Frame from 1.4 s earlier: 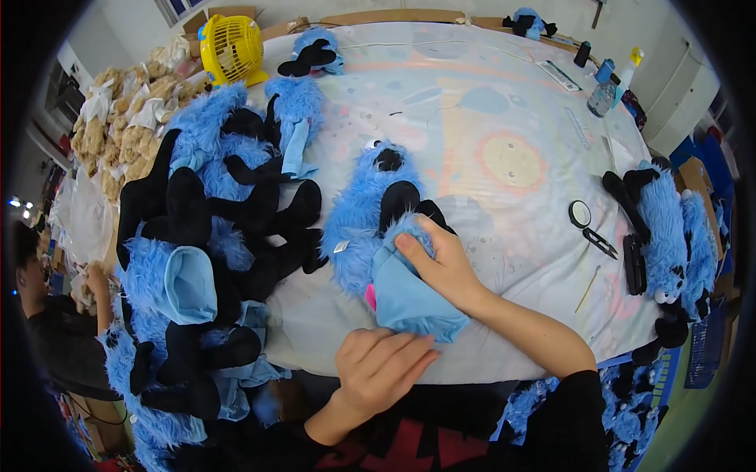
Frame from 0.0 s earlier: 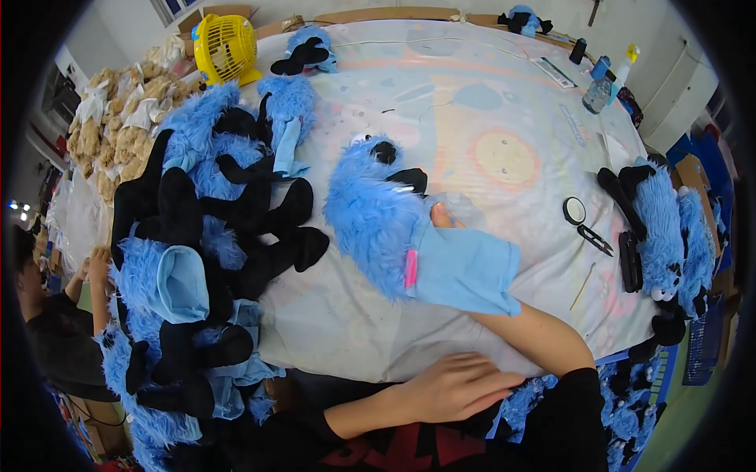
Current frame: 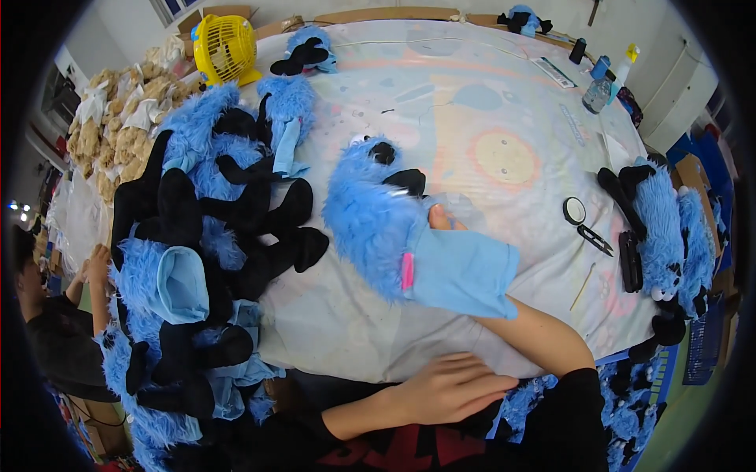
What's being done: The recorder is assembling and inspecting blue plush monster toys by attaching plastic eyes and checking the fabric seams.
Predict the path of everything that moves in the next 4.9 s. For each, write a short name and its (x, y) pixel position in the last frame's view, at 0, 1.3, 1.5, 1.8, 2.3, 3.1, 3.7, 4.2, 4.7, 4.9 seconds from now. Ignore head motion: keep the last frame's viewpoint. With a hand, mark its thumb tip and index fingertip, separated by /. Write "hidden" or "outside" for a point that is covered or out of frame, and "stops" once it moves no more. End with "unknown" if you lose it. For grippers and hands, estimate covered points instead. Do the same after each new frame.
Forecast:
blue furry plush monster with black limbs: (378, 228) (392, 309) (365, 324) (129, 417) hidden outside stops
left hand: (485, 382)/(504, 367) (353, 325)/(380, 302) (339, 364)/(341, 323) (179, 457)/(139, 423) unknown
right hand: (433, 211)/(415, 214) (427, 406)/(402, 410) (429, 421)/(420, 429) (454, 374)/(449, 378) (453, 343)/(439, 322) (450, 395)/(432, 394) (417, 383)/(407, 378) (383, 385)/(375, 388) (372, 380)/(362, 386) (379, 375)/(361, 383)

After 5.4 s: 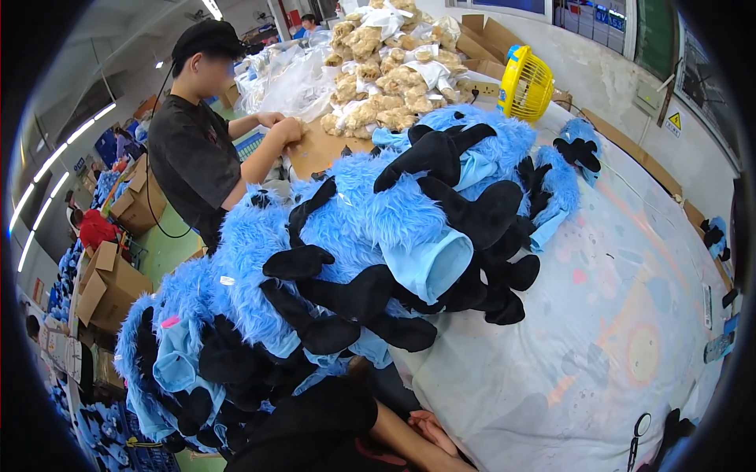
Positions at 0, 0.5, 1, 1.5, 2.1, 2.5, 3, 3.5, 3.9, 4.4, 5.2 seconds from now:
blue furry plush monster with black limbs: hidden hidden hidden outside hidden hidden hidden (623, 395) (566, 332) (562, 323) (555, 328)
right hand: (425, 420)/(409, 412) (441, 400)/(433, 393) (467, 422)/(464, 419) outside outside outside unknown

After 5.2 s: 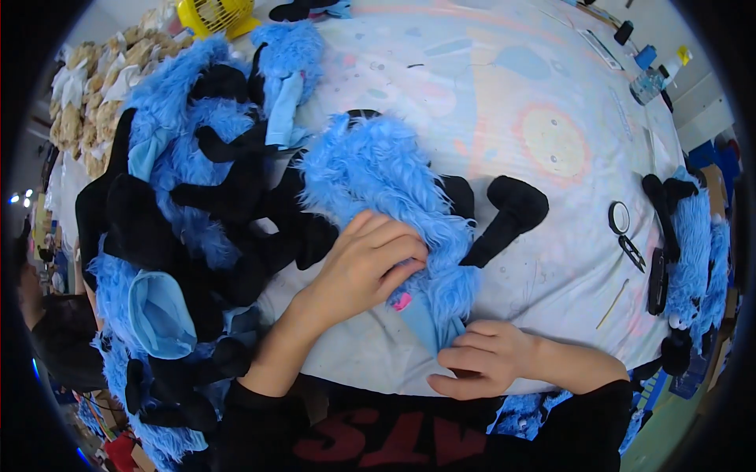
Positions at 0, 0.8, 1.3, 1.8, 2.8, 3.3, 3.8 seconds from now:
blue furry plush monster with black limbs: (396, 206) (395, 200) (398, 197) (413, 197) (398, 201) (401, 203) (400, 207)
left hand: (414, 266)/(415, 262) (403, 299)/(403, 285) (405, 291)/(414, 278) (429, 310)/(417, 301) (404, 304)/(405, 294) (412, 307)/(401, 304) (412, 311)/(404, 312)
right hand: (444, 369)/(434, 373) (445, 337)/(439, 336) (456, 338)/(447, 339) (476, 325)/(469, 321) (450, 321)/(451, 307) (453, 309)/(448, 314) (456, 309)/(453, 309)

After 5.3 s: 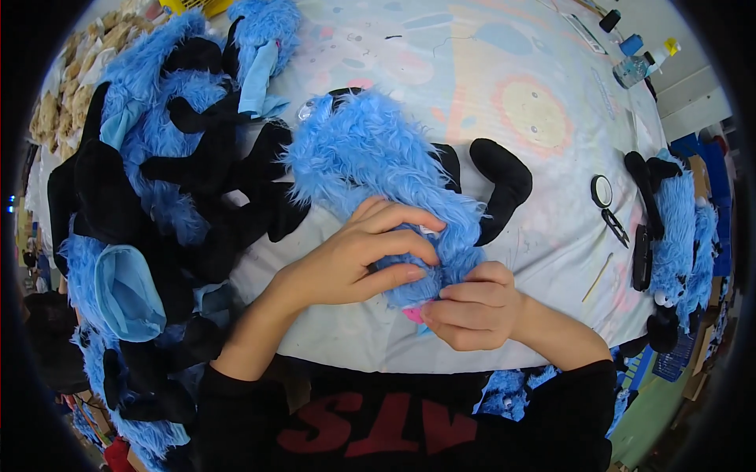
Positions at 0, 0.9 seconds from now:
blue furry plush monster with black limbs: (387, 183) (402, 170)
left hand: (415, 278)/(420, 269) (438, 263)/(434, 258)
right hand: (433, 304)/(438, 314) (467, 268)/(466, 260)

